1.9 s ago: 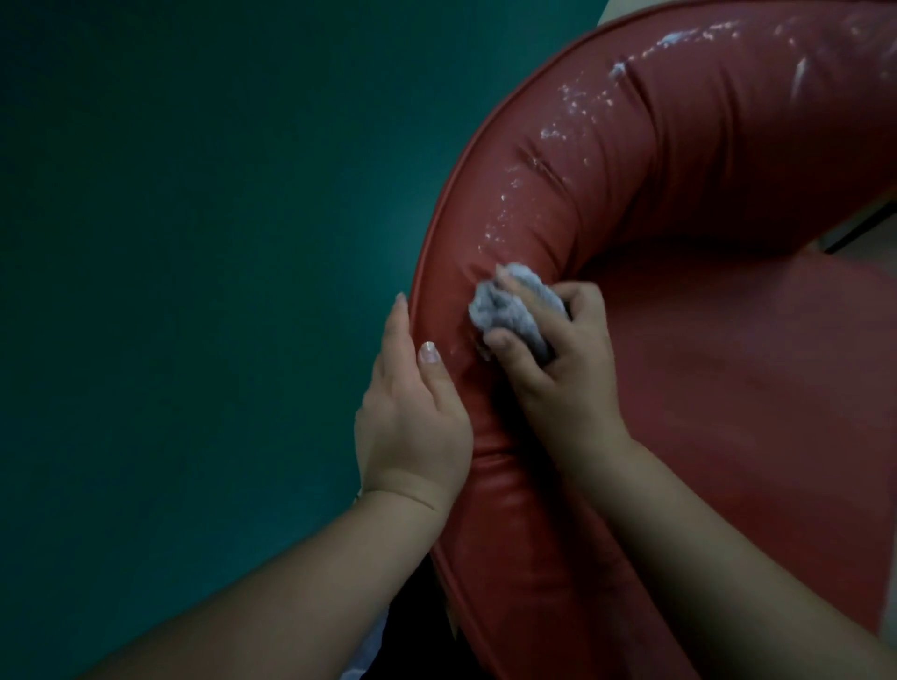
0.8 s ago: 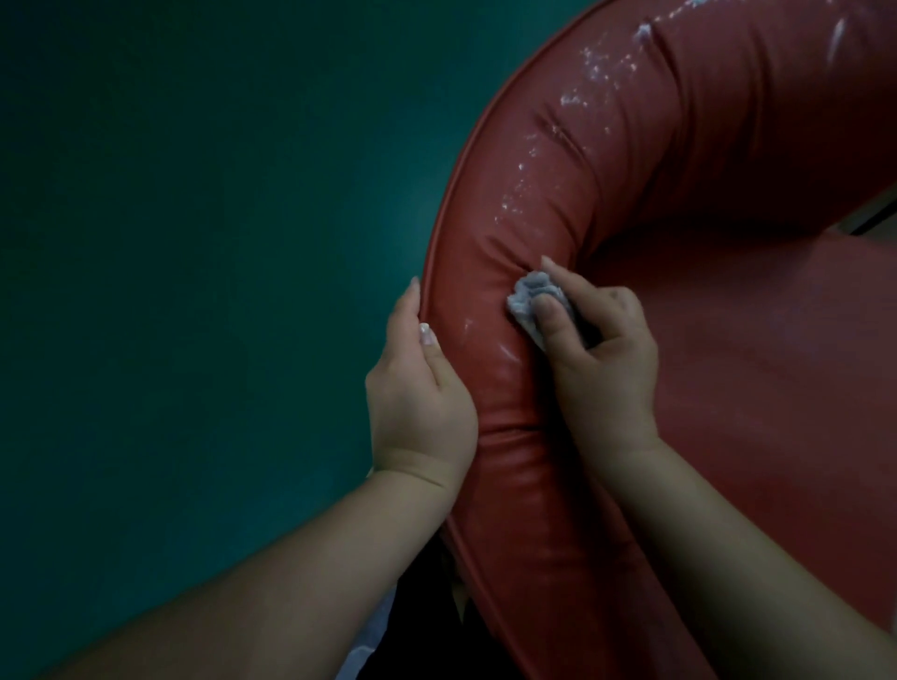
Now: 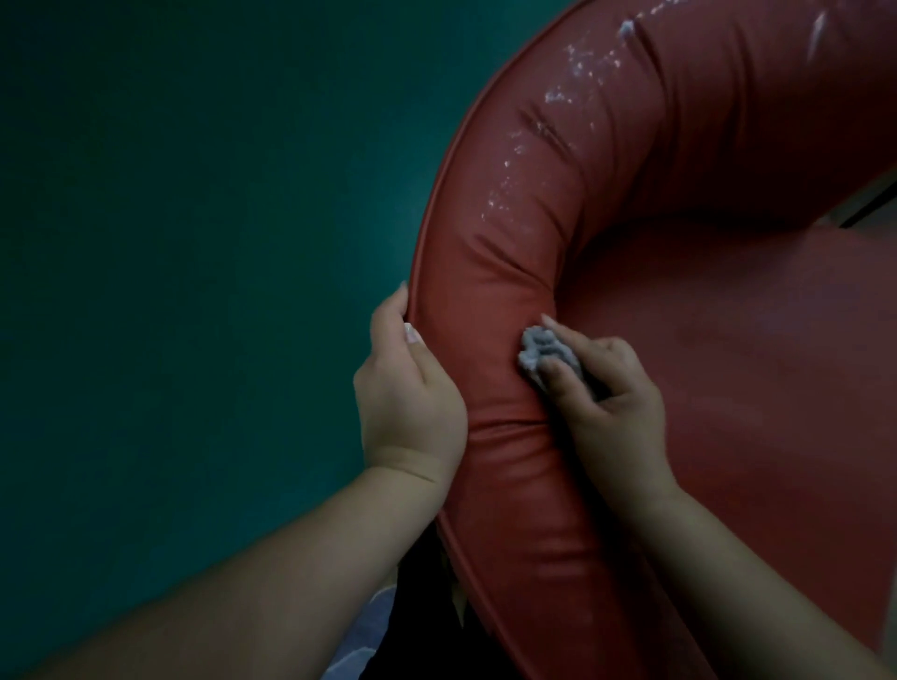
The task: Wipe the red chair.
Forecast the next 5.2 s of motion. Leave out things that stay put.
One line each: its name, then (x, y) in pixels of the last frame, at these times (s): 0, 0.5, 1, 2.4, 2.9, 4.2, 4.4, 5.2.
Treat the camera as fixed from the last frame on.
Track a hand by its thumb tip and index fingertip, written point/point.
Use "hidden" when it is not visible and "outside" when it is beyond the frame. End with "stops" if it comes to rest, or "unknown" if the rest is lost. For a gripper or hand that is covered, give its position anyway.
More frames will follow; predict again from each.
gray cleaning cloth: (548, 358) (492, 392) (537, 400) (511, 394) (525, 411) (486, 290) (506, 287) (515, 239)
left hand: (403, 328)/(401, 287) (399, 331)/(402, 288) (397, 331)/(404, 287) (397, 328)/(404, 287) (401, 326)/(412, 286) (410, 323)/(414, 290) (421, 301)/(417, 255) (439, 194)/(437, 163)
right hand: (543, 354)/(550, 309) (496, 394)/(505, 336) (523, 413)/(541, 351) (497, 398)/(494, 368) (508, 426)/(510, 387) (462, 287)/(471, 255) (491, 291)/(498, 259) (499, 241)/(515, 201)

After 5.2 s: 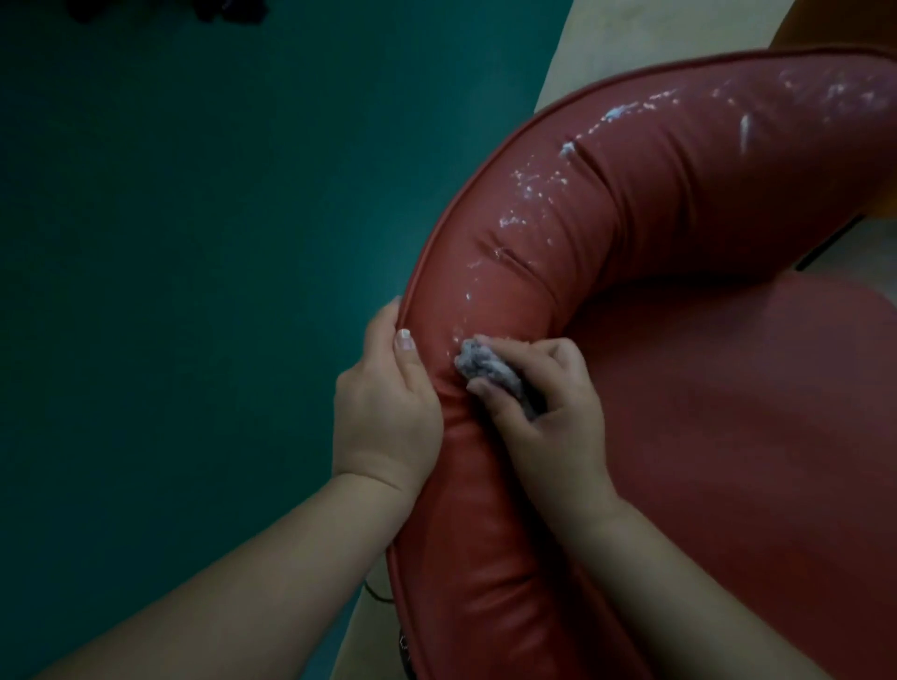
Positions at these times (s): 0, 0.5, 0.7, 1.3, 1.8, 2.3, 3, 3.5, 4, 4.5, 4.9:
gray cleaning cloth: (488, 370) (461, 333) (477, 270) (476, 320) (517, 228) (509, 233) (529, 300) (584, 249) (540, 194) (555, 182) (554, 195)
left hand: (404, 336)/(400, 294) (403, 331)/(401, 289) (402, 333)/(399, 292) (400, 336)/(399, 291) (404, 337)/(402, 290) (401, 335)/(398, 290) (423, 313)/(424, 286) (498, 214)/(485, 148) (508, 185)/(548, 117) (522, 166)/(581, 131) (539, 142)/(572, 150)
right hand: (471, 374)/(482, 331) (442, 333)/(448, 296) (463, 267)/(476, 240) (463, 324)/(466, 289) (505, 232)/(514, 214) (502, 231)/(506, 218) (515, 291)/(521, 279) (589, 221)/(595, 205) (525, 188)/(553, 160) (548, 174)/(577, 148) (546, 192)/(578, 167)

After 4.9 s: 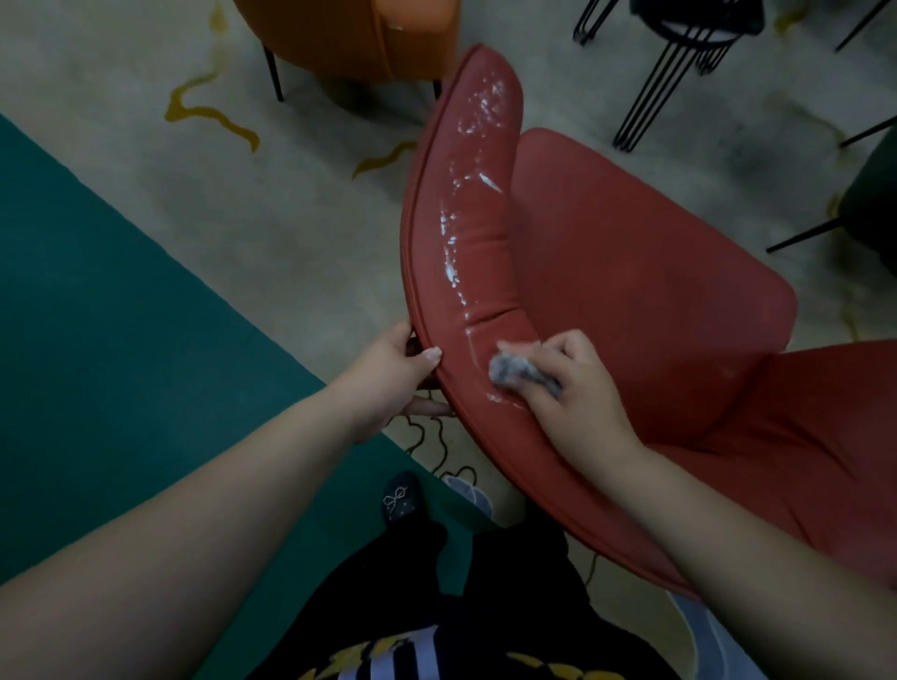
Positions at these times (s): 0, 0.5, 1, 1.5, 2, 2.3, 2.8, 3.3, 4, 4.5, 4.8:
gray cleaning cloth: (520, 372) (496, 338) (507, 401) (518, 357) (494, 339) (486, 328) (490, 348) (508, 245) (461, 228) (483, 294) (478, 294)
left hand: (437, 349)/(446, 319) (434, 347)/(443, 324) (433, 349)/(442, 327) (433, 324)/(438, 316) (432, 296)/(421, 311) (431, 296)/(422, 316) (433, 293)/(429, 311) (405, 268)/(420, 282) (394, 252)/(398, 233) stops
right hand: (506, 373)/(503, 339) (484, 346)/(486, 303) (500, 419)/(482, 371) (503, 363)/(511, 317) (482, 349)/(477, 304) (478, 337)/(470, 289) (483, 359)/(467, 323) (495, 243)/(497, 210) (451, 232)/(450, 192) (471, 305)/(467, 264) (468, 305)/(461, 265)

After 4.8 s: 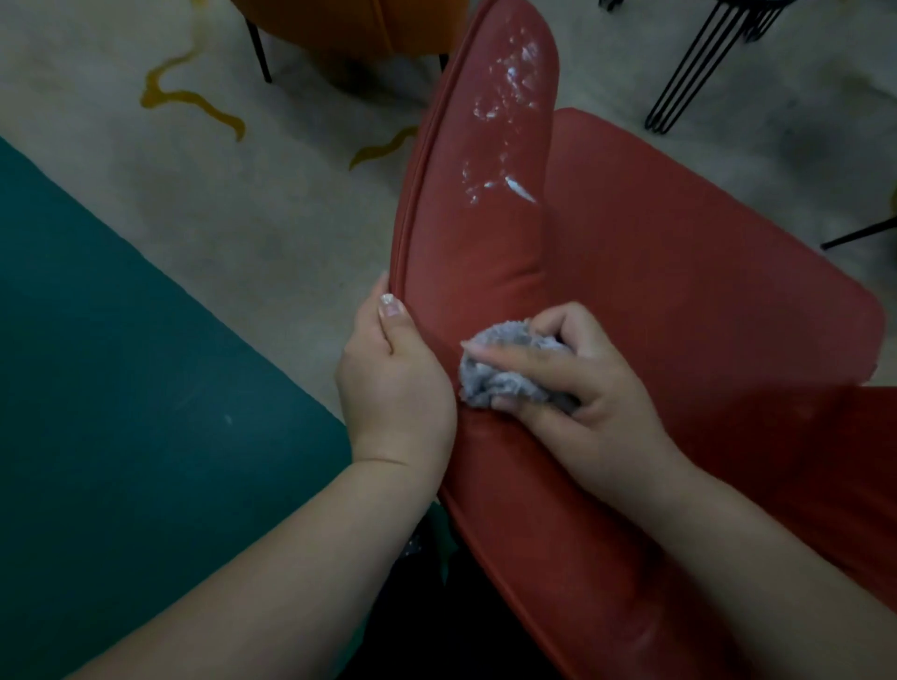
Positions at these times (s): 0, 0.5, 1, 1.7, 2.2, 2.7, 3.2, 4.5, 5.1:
gray cleaning cloth: (507, 369) (522, 291) (512, 188) (491, 183) (502, 236) (554, 88) (526, 52) (515, 136) (512, 92)
left hand: (379, 297)/(389, 268) (396, 220)/(404, 209) (402, 127)/(418, 121) (398, 131)/(416, 129) (405, 130)/(421, 127) (497, 160)/(444, 60) (505, 160)/(453, 55) (425, 144)/(431, 89) (422, 149)/(428, 93)
right hand: (492, 385)/(481, 324) (510, 294)/(512, 243) (508, 188)/(514, 136) (476, 192)/(472, 133) (487, 251)/(481, 190) (543, 90)/(555, 39) (520, 46)/(529, 8) (507, 130)/(509, 95) (503, 93)/(511, 50)

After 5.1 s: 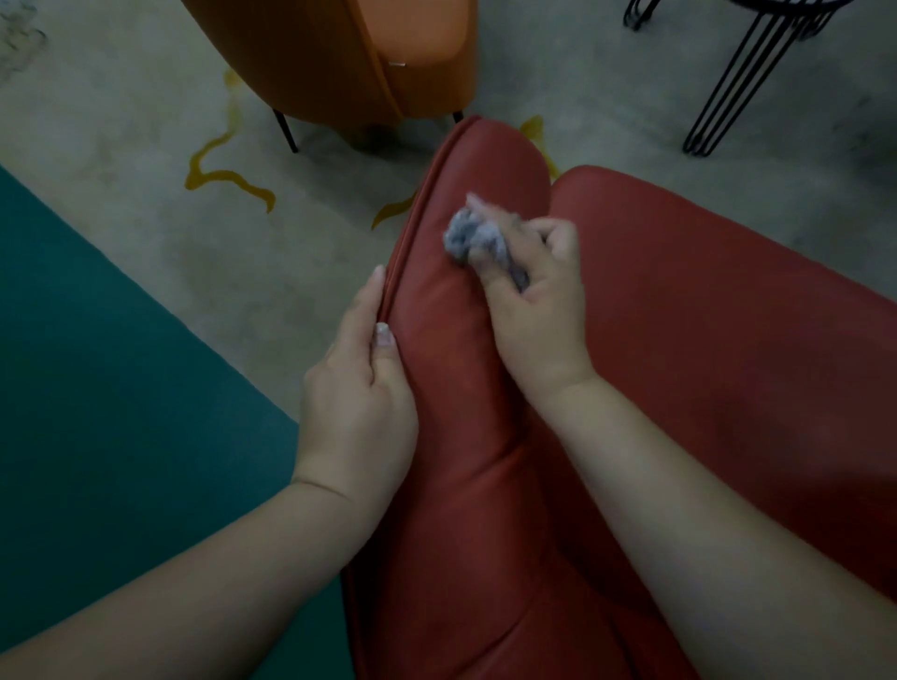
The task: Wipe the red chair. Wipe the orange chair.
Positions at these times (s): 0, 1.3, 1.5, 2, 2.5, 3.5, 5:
gray cleaning cloth: (481, 243) (491, 596) (438, 529) outside outside outside outside
left hand: (378, 328)/(382, 265) (378, 320)/(380, 261) (398, 324)/(381, 265) (343, 564)/(351, 469) outside/(238, 619) outside outside
right hand: (470, 246)/(476, 199) (464, 624)/(444, 546) (415, 548)/(402, 476) outside outside outside outside

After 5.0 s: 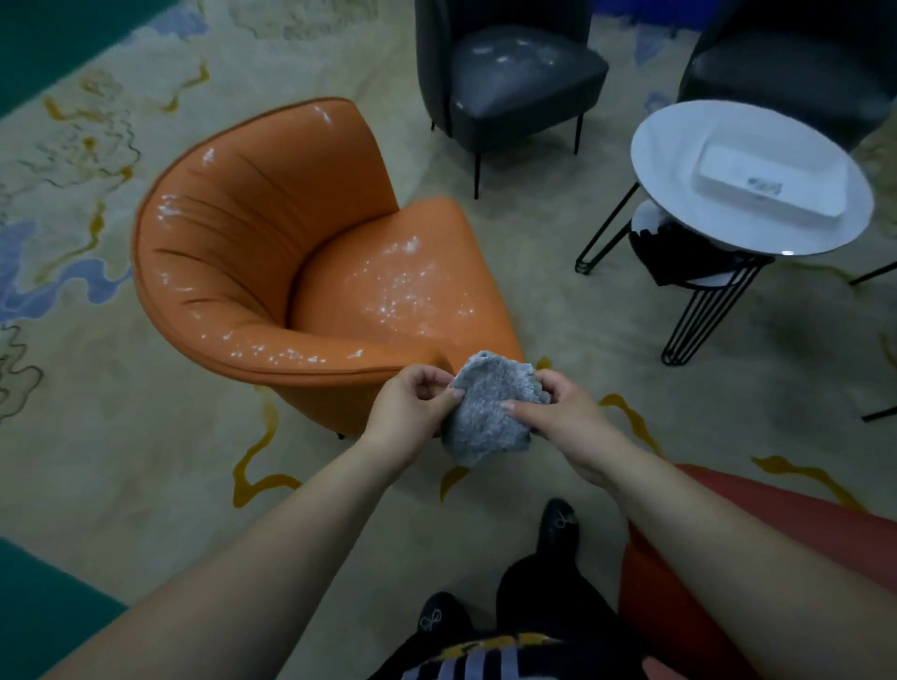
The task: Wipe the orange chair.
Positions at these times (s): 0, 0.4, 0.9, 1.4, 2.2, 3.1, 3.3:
gray cleaning cloth: (492, 405) (544, 283) (522, 247) (471, 216) (463, 178) (396, 213) (379, 199)
left hand: (461, 390)/(455, 387) (538, 271)/(538, 289) (483, 254)/(489, 251) (418, 209)/(419, 208) (469, 175)/(436, 185) (396, 217)/(369, 211) (388, 215)/(371, 205)
right hand: (500, 405)/(508, 388) (536, 314)/(548, 295) (552, 234)/(558, 231) (507, 172)/(509, 173) (464, 179)/(442, 161) (390, 208)/(393, 210) (375, 189)/(372, 203)

